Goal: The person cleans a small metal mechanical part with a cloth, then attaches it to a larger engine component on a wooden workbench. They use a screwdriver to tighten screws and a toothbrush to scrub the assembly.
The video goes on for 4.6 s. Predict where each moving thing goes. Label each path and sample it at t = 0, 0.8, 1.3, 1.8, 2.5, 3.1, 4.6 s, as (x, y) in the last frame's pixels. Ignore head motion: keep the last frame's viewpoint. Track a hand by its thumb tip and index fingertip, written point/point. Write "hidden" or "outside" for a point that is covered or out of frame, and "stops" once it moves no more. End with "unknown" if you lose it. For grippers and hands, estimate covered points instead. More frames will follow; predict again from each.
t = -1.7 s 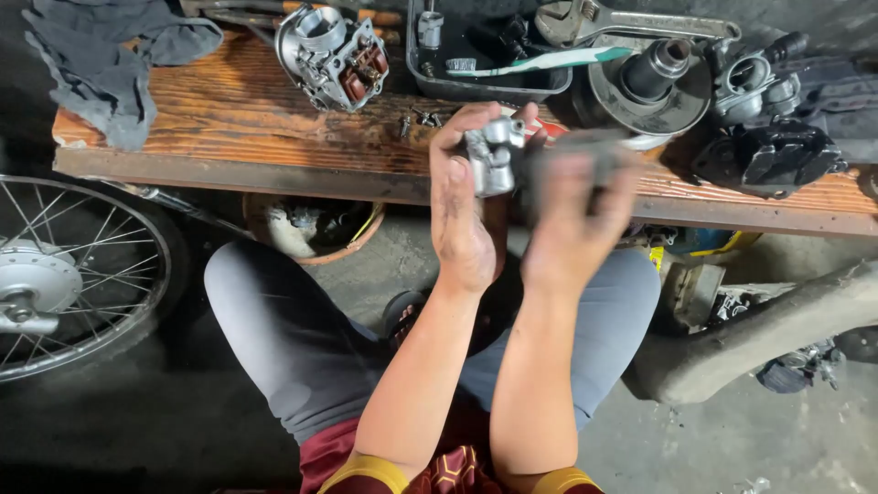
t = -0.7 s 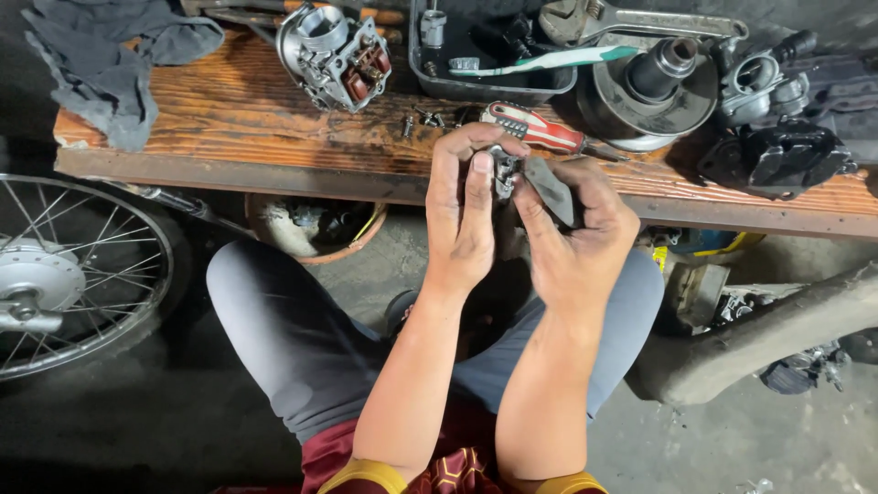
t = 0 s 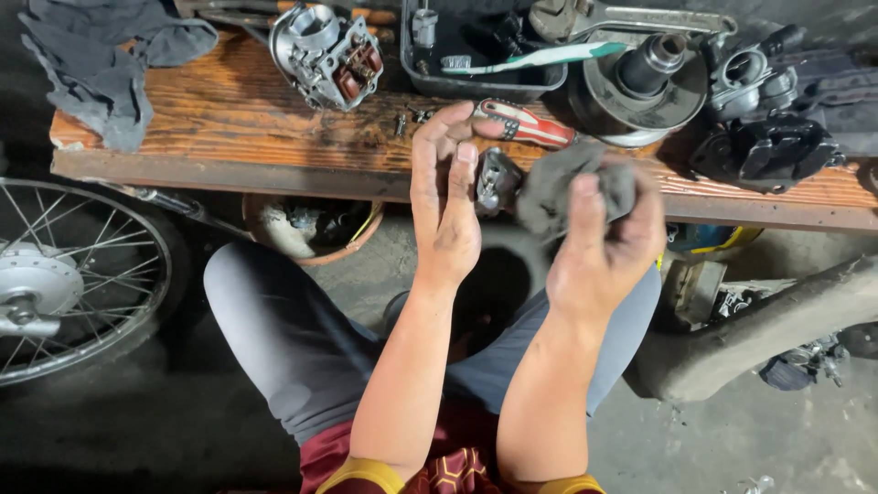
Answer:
silver carburetor float bowl: (494, 181) (476, 170) (475, 159) (456, 143) (467, 158) (495, 167) (576, 211)
gray-green wiping cloth: (562, 192) (523, 172) (552, 158) (489, 177) (500, 252) (507, 248) (525, 238)
left hand: (468, 142)/(475, 105) (445, 143)/(442, 138) (438, 138)/(442, 130) (431, 146)/(423, 123) (434, 137)/(445, 117) (473, 205)/(500, 125) (505, 268)/(486, 142)
right hand: (581, 179)/(592, 167) (499, 174)/(504, 168) (542, 162)/(558, 136) (464, 218)/(476, 198) (542, 244)/(526, 228) (543, 213)/(525, 192) (594, 131)/(541, 174)

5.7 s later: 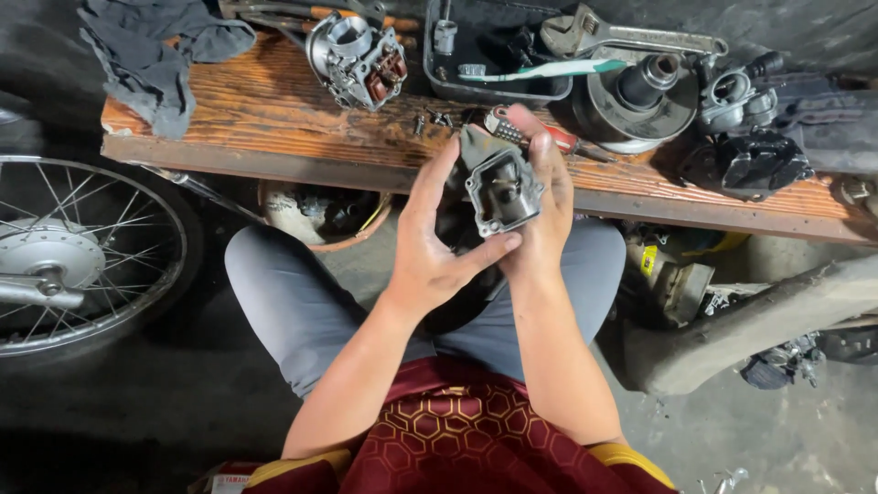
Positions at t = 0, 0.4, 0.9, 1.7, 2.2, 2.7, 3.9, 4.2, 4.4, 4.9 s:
silver carburetor float bowl: (502, 193) (487, 201) (463, 198) (448, 185) (466, 203) (456, 184) (457, 193) (462, 206) (445, 194) (451, 187)
gray-green wiping cloth: (477, 148) (473, 149) (503, 223) (504, 160) (521, 210) (486, 241) (484, 201) (486, 222) (478, 189) (498, 243)
left hand: (524, 242)/(458, 139) (523, 247)/(485, 157) (508, 244)/(469, 159) (455, 215)/(454, 150) (473, 238)/(473, 164) (474, 233)/(448, 144) (456, 198)/(462, 154) (460, 190)/(475, 162) (443, 180)/(450, 152) (463, 181)/(435, 147)
right hand: (549, 144)/(524, 117) (533, 157)/(500, 137) (507, 174)/(492, 170) (460, 202)/(466, 188) (506, 189)/(514, 181) (507, 218)/(502, 216) (477, 222)/(467, 204) (493, 204)/(480, 214) (463, 238)/(456, 203) (545, 212)/(536, 205)

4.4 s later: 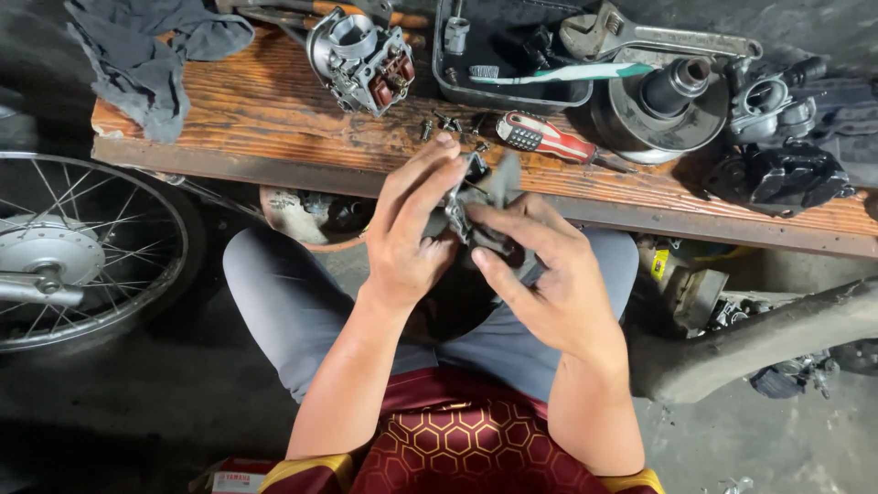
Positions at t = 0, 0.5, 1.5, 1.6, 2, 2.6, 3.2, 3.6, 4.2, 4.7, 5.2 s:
silver carburetor float bowl: (460, 203) (464, 195) (481, 195) (489, 209) (484, 215) (494, 222) (494, 222) (484, 213) (485, 218) (468, 224) (472, 209)
gray-green wiping cloth: (494, 199) (511, 252) (486, 249) (510, 261) (551, 187) (518, 223) (526, 208) (566, 218) (519, 224) (525, 250) (620, 254)
left hand: (457, 188)/(466, 160) (477, 188)/(450, 153) (485, 209)/(480, 156) (485, 230)/(487, 169) (488, 268)/(483, 181) (488, 263)/(506, 205) (503, 262)/(507, 191) (499, 271)/(493, 178) (494, 263)/(501, 171) (490, 277)/(484, 173) (507, 238)/(467, 167)
right hand: (477, 250)/(470, 212) (561, 221)/(552, 213) (489, 244)/(491, 232) (515, 246)/(504, 236) (549, 207)/(570, 187) (503, 214)/(524, 190) (513, 205)/(533, 199) (611, 189)/(612, 200) (495, 259)/(505, 272) (551, 290)/(580, 260) (655, 276)/(657, 235)

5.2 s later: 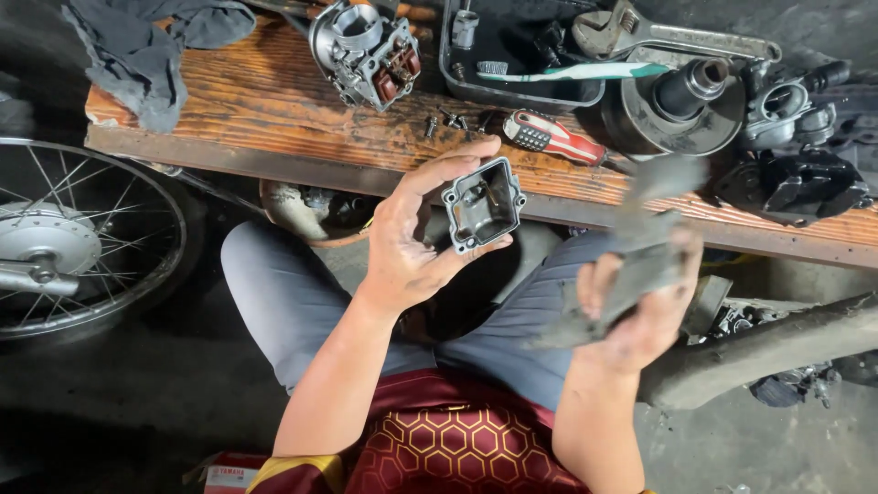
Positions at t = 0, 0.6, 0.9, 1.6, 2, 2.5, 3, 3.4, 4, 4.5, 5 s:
silver carburetor float bowl: (483, 204) (494, 206) (480, 197) (483, 195) (494, 198) (489, 196) (502, 238) (492, 222) (501, 222) (505, 237) (513, 252)
gray-green wiping cloth: (634, 254) (521, 209) (518, 241) (542, 233) (551, 198) (558, 222) (530, 224) (580, 217) (551, 233) (533, 260) (545, 287)
left hand: (518, 235)/(479, 161) (487, 212)/(513, 172) (500, 212)/(485, 153) (489, 216)/(467, 162) (486, 199)/(501, 170) (519, 224)/(476, 152) (532, 280)/(511, 187) (514, 284)/(490, 167) (511, 281)/(509, 164) (512, 297)/(520, 189) (520, 309)/(523, 202)
right hand: (671, 278)/(674, 235) (510, 246)/(510, 230) (536, 232)/(544, 218) (566, 261)/(574, 229) (511, 220)/(501, 221) (607, 209)/(589, 189) (545, 226)/(522, 217) (637, 216)/(589, 191) (564, 228)/(570, 211) (558, 234)/(556, 227) (577, 214)/(562, 220)

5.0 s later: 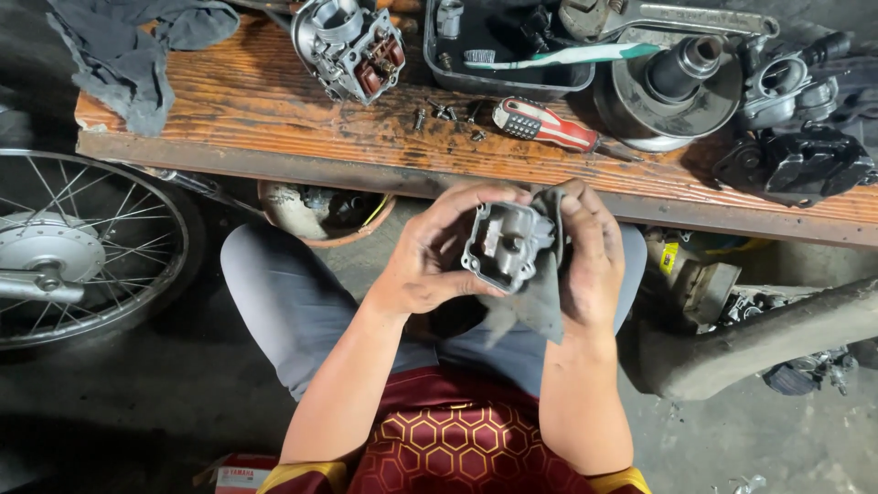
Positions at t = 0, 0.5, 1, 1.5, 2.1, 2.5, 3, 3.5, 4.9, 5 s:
silver carburetor float bowl: (505, 246) (494, 227) (485, 216) (475, 183) (448, 146) (443, 104) (418, 81) (451, 62) (379, 81) (381, 78)
gray-green wiping cloth: (540, 281) (532, 227) (483, 287) (406, 222) (163, 44) (177, 60) stops
carburetor body with brown floats: (348, 47) (348, 47) (348, 47) (348, 47) (348, 47) (348, 47) (358, 63) (360, 64) (353, 59) (351, 59)
left hand: (513, 303)/(513, 196) (506, 289)/(505, 170) (505, 258)/(476, 161) (409, 234)/(402, 171) (195, 22)/outside (400, 125)/(317, 9) (393, 116)/(352, 26) (396, 111)/(350, 30) (373, 118)/(353, 33) (379, 118)/(351, 35)
right hand: (570, 206)/(555, 213) (543, 215)/(540, 211) (495, 280)/(515, 161) (510, 214)/(467, 165) (422, 187)/(473, 122) (417, 145)/(467, 78) (389, 113)/(433, 56) (426, 111)/(474, 24) (375, 123)/(410, 27) (380, 125)/(410, 49)

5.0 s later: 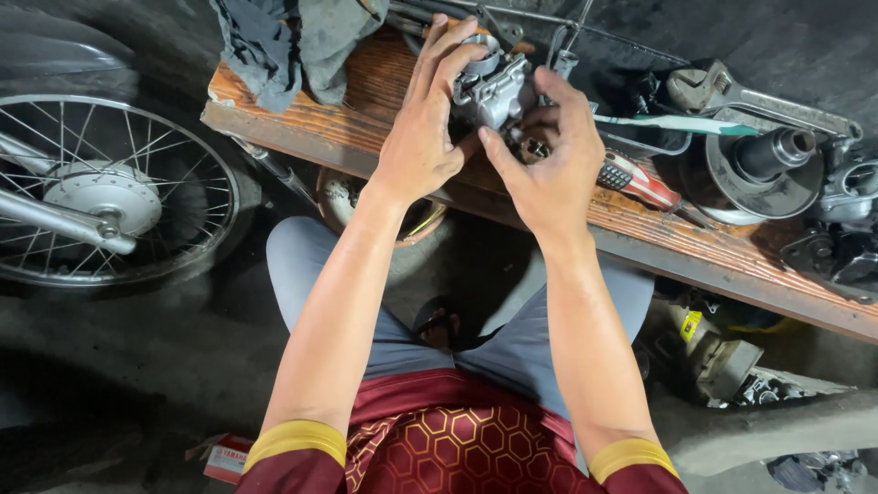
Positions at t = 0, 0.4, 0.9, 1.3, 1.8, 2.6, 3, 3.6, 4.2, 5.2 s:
left hand: (475, 131)/(483, 53) (474, 137)/(485, 58) (505, 146)/(476, 62) (505, 148)/(471, 56) stops
right hand: (487, 137)/(539, 76) (482, 135)/(525, 84) (493, 143)/(514, 87) (634, 158)/(636, 160) (561, 180)/(564, 161) (530, 160)/(527, 152) (526, 86)/(538, 78) (527, 76)/(535, 72) (518, 85)/(532, 78) (520, 77)/(531, 77)

